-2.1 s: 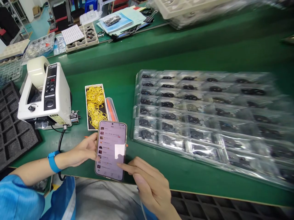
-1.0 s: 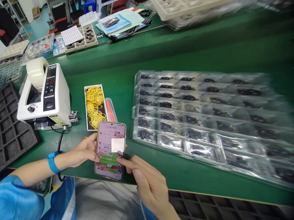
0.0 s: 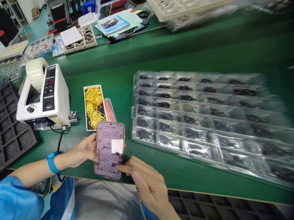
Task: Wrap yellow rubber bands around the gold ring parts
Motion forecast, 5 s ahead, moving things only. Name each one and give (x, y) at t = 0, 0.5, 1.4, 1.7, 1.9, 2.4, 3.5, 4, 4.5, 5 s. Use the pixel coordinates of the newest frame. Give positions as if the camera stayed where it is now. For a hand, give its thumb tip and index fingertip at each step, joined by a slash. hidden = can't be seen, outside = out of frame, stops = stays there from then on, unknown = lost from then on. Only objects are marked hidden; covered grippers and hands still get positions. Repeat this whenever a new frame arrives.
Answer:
smartphone: (109, 150) (109, 150) (109, 150) (109, 150) (109, 150) (109, 150) (110, 146) stops
left hand: (103, 163)/(114, 134) (105, 163)/(114, 134) (103, 163)/(114, 133) (102, 162)/(114, 132) (102, 163)/(114, 133) (108, 164)/(115, 134) (109, 167)/(115, 133) (109, 158)/(112, 133) (111, 165)/(114, 132) (109, 166)/(114, 134)
right hand: (132, 170)/(115, 169) (130, 167)/(115, 166) (131, 173)/(114, 160) (130, 170)/(114, 162) (129, 170)/(113, 162) (137, 180)/(117, 168) (126, 176)/(111, 168) (138, 190)/(115, 174) (120, 175)/(105, 160) (125, 178)/(108, 162)

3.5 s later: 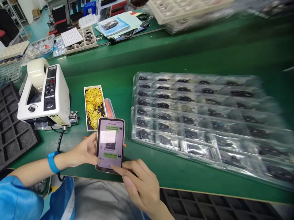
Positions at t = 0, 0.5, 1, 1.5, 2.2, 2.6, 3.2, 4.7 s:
left hand: (109, 166)/(115, 133) (110, 158)/(112, 133) (112, 164)/(114, 132) (109, 166)/(115, 134) (109, 167)/(114, 136) (107, 160)/(112, 132) stops
right hand: (126, 175)/(111, 167) (138, 189)/(115, 173) (120, 175)/(105, 160) (125, 177)/(108, 161) (120, 162)/(118, 137) (141, 197)/(120, 172) (122, 194)/(103, 173) (126, 176)/(127, 157)

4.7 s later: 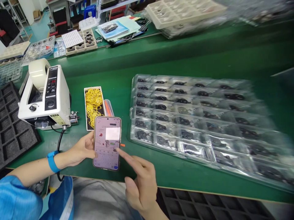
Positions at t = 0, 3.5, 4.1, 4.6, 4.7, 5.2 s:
orange plastic stick: (123, 145) (106, 142) (120, 107) (127, 126) (128, 127) (130, 142)
gold ring-shaped watch case: hidden outside (97, 131) (90, 126) stops
left hand: (107, 159)/(112, 132) outside (99, 125)/(103, 126) (93, 128)/(93, 119) (92, 128)/(94, 117) (91, 129)/(94, 116)
right hand: (125, 175)/(127, 156) (107, 146)/(102, 150) (114, 112)/(120, 113) (115, 126)/(107, 130) (112, 128)/(106, 129) (112, 141)/(102, 143)

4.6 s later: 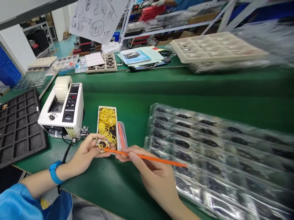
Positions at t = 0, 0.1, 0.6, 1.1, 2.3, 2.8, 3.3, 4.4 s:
orange plastic stick: (145, 157) (146, 159) (146, 177) (154, 182) (159, 187) (118, 158) (121, 164) (140, 164)
gold ring-shaped watch case: (102, 145) (103, 145) (104, 145) (109, 152) (99, 153) (104, 152) (103, 150) (96, 141)
left hand: (105, 148)/(106, 139) (104, 148)/(107, 137) (103, 148)/(108, 136) (110, 156)/(113, 142) (109, 158)/(109, 154) (106, 165)/(109, 147) (105, 159)/(106, 144) (103, 149)/(94, 135)
right hand: (130, 153)/(120, 154) (126, 154)/(119, 153) (124, 167)/(112, 167) (127, 163)/(121, 162) (140, 172)/(124, 168) (112, 153)/(108, 153) (111, 156)/(112, 164) (144, 165)/(141, 163)

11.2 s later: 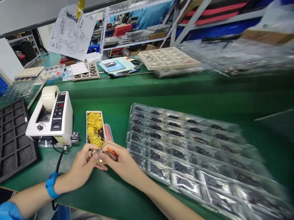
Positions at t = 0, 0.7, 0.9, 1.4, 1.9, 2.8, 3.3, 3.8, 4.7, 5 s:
orange plastic stick: (112, 152) (122, 196) (115, 190) (114, 169) (114, 171) (119, 169) (116, 163) (115, 156) (124, 162) (120, 162)
gold ring-shaped watch case: (99, 156) (94, 157) (97, 159) (96, 159) (95, 159) (97, 161) (95, 161) (95, 155) (99, 165) (97, 165)
left hand: (102, 153)/(99, 154) (99, 158)/(95, 160) (104, 159)/(98, 157) (102, 161)/(100, 153) (99, 162)/(101, 155) (105, 161)/(98, 158) (103, 164)/(96, 160) (104, 156)/(98, 157) (52, 147)/(62, 151) (50, 144)/(52, 150)
right hand: (100, 151)/(105, 160) (101, 184)/(97, 185) (101, 174)/(94, 176) (102, 157)/(97, 156) (102, 160)/(98, 158) (103, 159)/(103, 164) (101, 157)/(110, 173) (100, 153)/(109, 170) (101, 167)/(106, 175) (100, 167)/(103, 176)

